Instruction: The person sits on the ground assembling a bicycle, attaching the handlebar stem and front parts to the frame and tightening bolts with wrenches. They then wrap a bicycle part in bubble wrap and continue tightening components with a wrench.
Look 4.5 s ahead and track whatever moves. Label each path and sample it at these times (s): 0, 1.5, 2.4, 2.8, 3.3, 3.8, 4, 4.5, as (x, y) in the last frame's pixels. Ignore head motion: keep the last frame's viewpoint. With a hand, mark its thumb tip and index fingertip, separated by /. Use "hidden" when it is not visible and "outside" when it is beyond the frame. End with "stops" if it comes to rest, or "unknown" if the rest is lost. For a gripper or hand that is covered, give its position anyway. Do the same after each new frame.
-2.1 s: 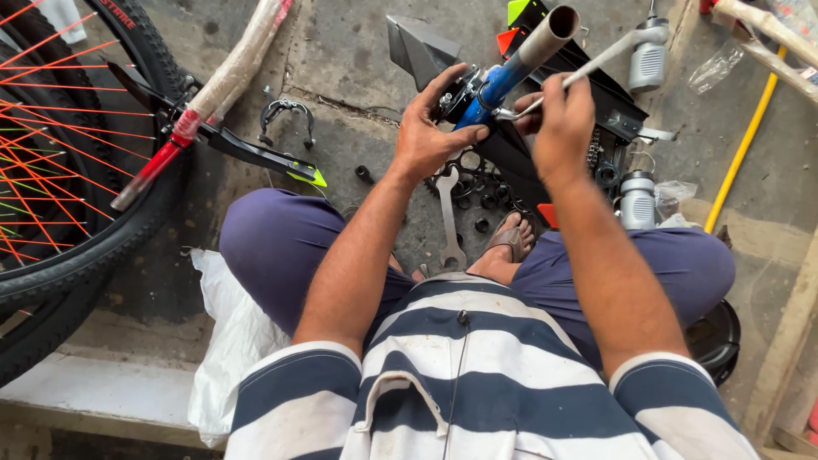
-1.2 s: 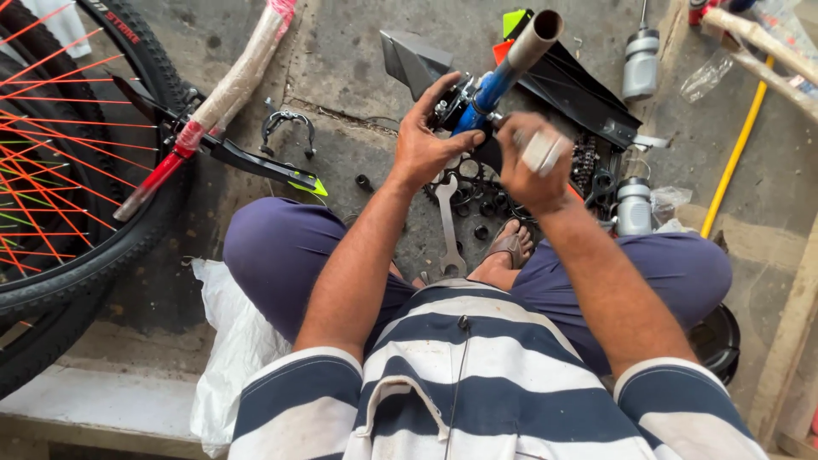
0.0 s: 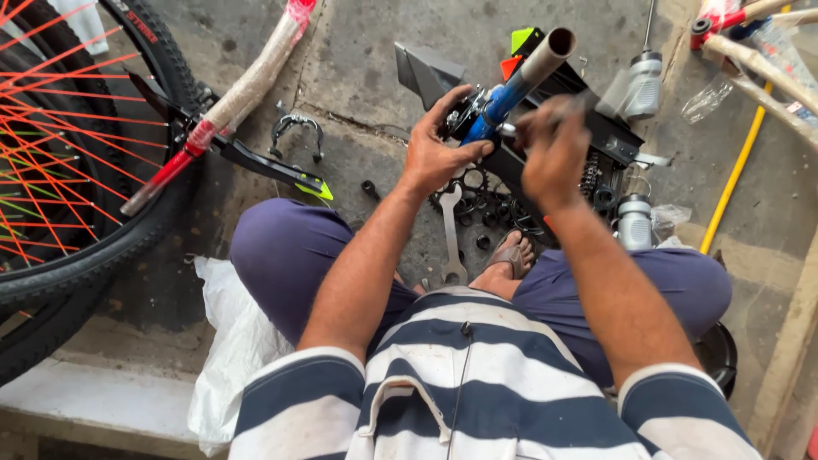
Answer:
long offset ring spanner: (569, 109) (518, 165) (574, 93) (565, 88) (564, 89) (572, 88) (535, 147) (513, 168)
right hand: (546, 101)/(544, 106) (508, 152)/(516, 147) (539, 109)/(541, 114) (549, 88)/(539, 96) (549, 90)/(540, 100) (550, 94)/(543, 102) (511, 144)/(520, 142) (500, 167)/(503, 159)

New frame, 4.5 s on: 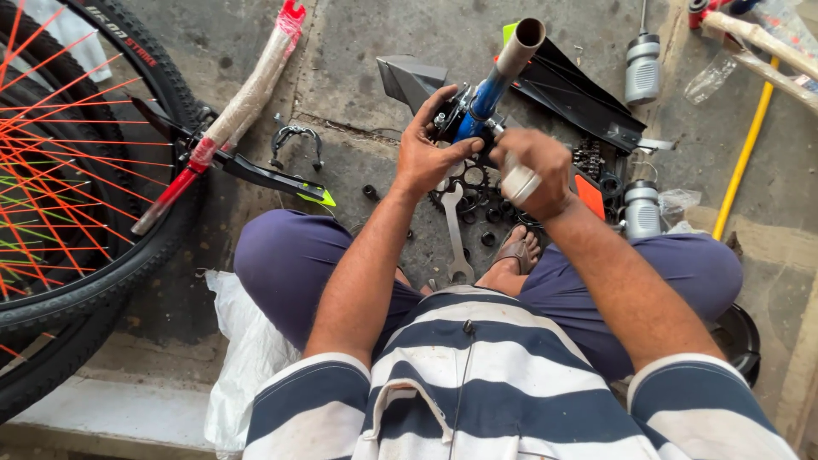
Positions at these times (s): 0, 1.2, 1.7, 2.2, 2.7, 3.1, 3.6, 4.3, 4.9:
blue bicycle fork with brake and black-orange mudguard: (476, 116) (481, 123) (478, 119) (478, 119) (478, 122) (480, 123) (482, 123) (481, 125) (485, 131)
long offset ring spanner: (509, 160) (564, 75) (562, 69) (554, 73) (550, 77) (559, 89) (562, 93) (563, 77) (572, 84)
left hand: (480, 146)/(454, 87) (483, 155)/(459, 95) (485, 152)/(459, 92) (483, 151)/(458, 92) (484, 154)/(458, 94) (484, 153)/(458, 94) (485, 154)/(461, 92) (486, 155)/(458, 91) (490, 160)/(468, 96)
right hand: (496, 160)/(498, 152) (531, 87)/(532, 99) (539, 77)/(531, 93) (533, 76)/(521, 93) (533, 77)/(522, 94) (539, 88)/(533, 104) (535, 97)/(533, 104) (546, 82)/(537, 93) (552, 89)/(543, 93)

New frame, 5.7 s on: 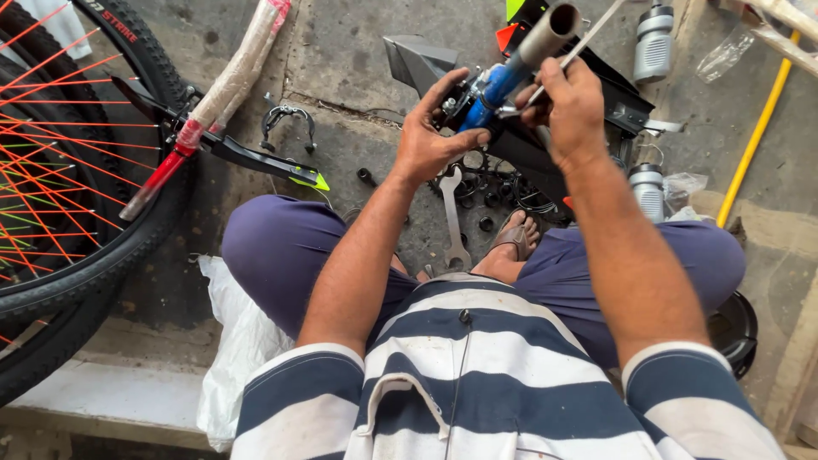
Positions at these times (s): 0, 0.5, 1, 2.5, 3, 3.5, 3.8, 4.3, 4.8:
blue bicycle fork with brake and black-orange mudguard: (481, 109) (511, 116) (512, 75) (501, 122) (496, 135) (495, 147) (511, 148) (466, 88) (429, 93)
long offset ring spanner: (569, 59) (532, 188) (531, 161) (518, 206) (499, 219) (505, 203) (507, 209) (514, 207) (492, 114)
left hand: (486, 141)/(464, 72) (512, 138)/(494, 76) (489, 82)/(471, 36) (464, 180)/(459, 116) (481, 197)/(485, 160) (495, 207)/(453, 106) (502, 205)/(466, 114) (457, 130)/(455, 100) (390, 87)/(419, 99)
right hand: (550, 60)/(540, 75) (516, 175)/(518, 168) (486, 175)/(508, 154) (469, 235)/(478, 218) (470, 246)/(478, 218) (478, 214)/(483, 197) (479, 220)/(488, 202) (490, 230)/(501, 199) (473, 157)/(463, 138)

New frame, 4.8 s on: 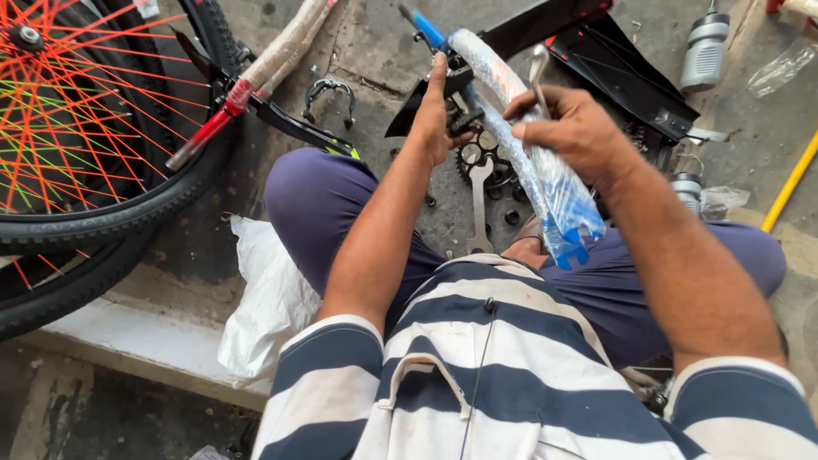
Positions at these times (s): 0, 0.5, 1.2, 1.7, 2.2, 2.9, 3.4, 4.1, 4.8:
blue bicycle fork with brake and black-orange mudguard: (476, 70) (523, 80) (439, 101) (446, 67) (448, 100) (450, 109) (456, 109) stops
long offset ring spanner: (539, 89) (581, 118) (521, 233) (502, 236) (493, 222) (478, 199) stops
large flat open-ended wrench: (479, 207) (479, 207) (479, 207) (479, 207) (519, 219) (503, 152) (488, 139) (489, 145) (495, 146)
left hand: (437, 63)/(462, 82) (528, 155)/(506, 105) (431, 84)/(414, 92) (463, 80)/(429, 87) (466, 81)/(446, 72) (467, 78)/(448, 72) (475, 82)/(455, 77) stops
right hand: (514, 133)/(506, 115) outside/(538, 48) (492, 245)/(498, 238) (480, 215)/(474, 207) (517, 232)/(518, 227) (516, 196)/(515, 159) (497, 156)/(480, 118) (500, 164)/(477, 124) (509, 172)/(499, 142)

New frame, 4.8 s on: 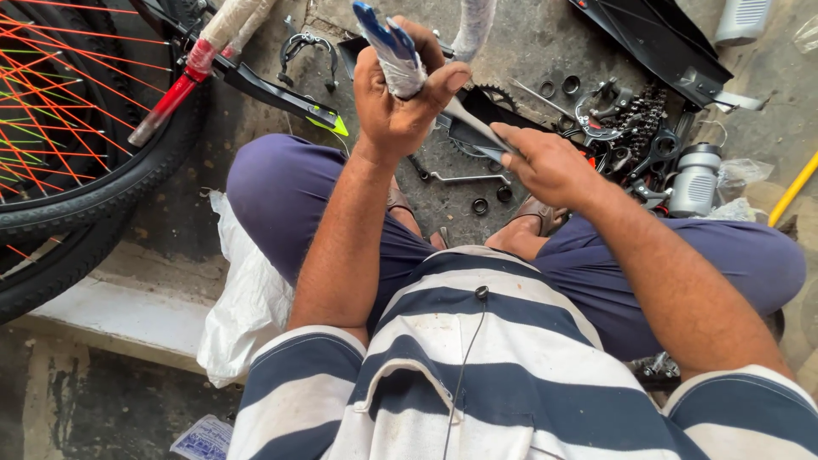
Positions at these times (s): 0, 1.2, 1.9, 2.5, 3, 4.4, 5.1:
blue bicycle fork with brake and black-orange mudguard: (442, 102) (450, 101) (454, 112) (449, 87) (544, 93) hidden (421, 50)
large flat open-ended wrench: (486, 132) (506, 99) (517, 96) (481, 184) (455, 188) stops
left hand: (463, 75)/(439, 67) (474, 84)/(447, 71) (475, 86)/(450, 74) (341, 22)/(357, 35) (315, 14)/(353, 28) unknown
right hand: (502, 159)/(492, 124) (520, 114)/(499, 85) (524, 112)/(504, 77) (489, 202)/(486, 185) (625, 117)/(635, 73) (453, 178)/(454, 175) (458, 186)/(456, 184)

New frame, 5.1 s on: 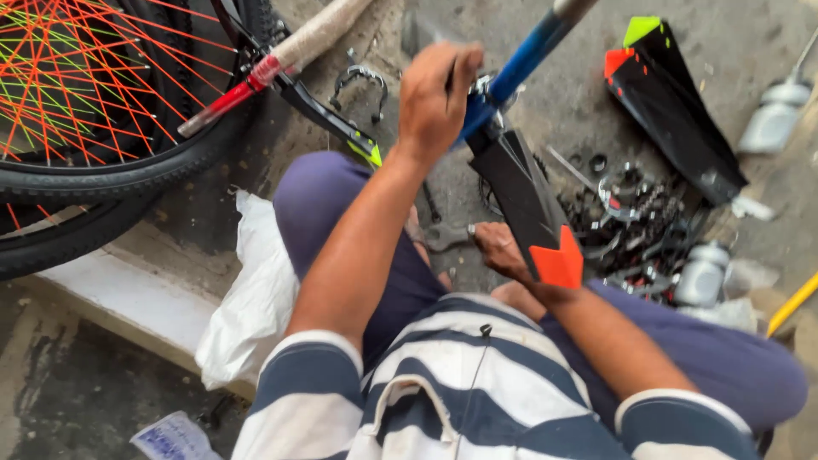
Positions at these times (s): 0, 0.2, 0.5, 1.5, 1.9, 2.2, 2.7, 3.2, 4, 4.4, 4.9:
blue bicycle fork with brake and black-orange mudguard: (476, 112) (479, 123) (459, 136) (452, 132) (468, 127) (471, 132) (478, 127) (478, 137) (479, 128) (480, 127) (470, 146)
long offset ring spanner: (502, 238) (508, 261) (614, 243) (512, 194) (631, 143) (549, 177) (537, 162) (555, 166) (546, 178) (576, 157) (573, 163)
left hand: (477, 53)/(473, 59) (485, 73)/(465, 78) (439, 82)/(436, 58) (441, 87)/(413, 39) (459, 86)/(431, 37) (467, 89)/(441, 38) (471, 89)/(441, 37) (474, 94)/(447, 42) (471, 106)/(476, 95) (474, 108)/(480, 98) (470, 104)/(438, 50)
right hand: (477, 237)/(475, 235) (485, 263)/(484, 257) (591, 239)/(586, 220) (490, 176)/(492, 169) (615, 127)/(617, 122) (545, 152)/(547, 158) (530, 133)/(537, 133) (501, 173)/(531, 176) (500, 182)/(525, 164) (514, 185)/(543, 169) (505, 183)/(536, 175)

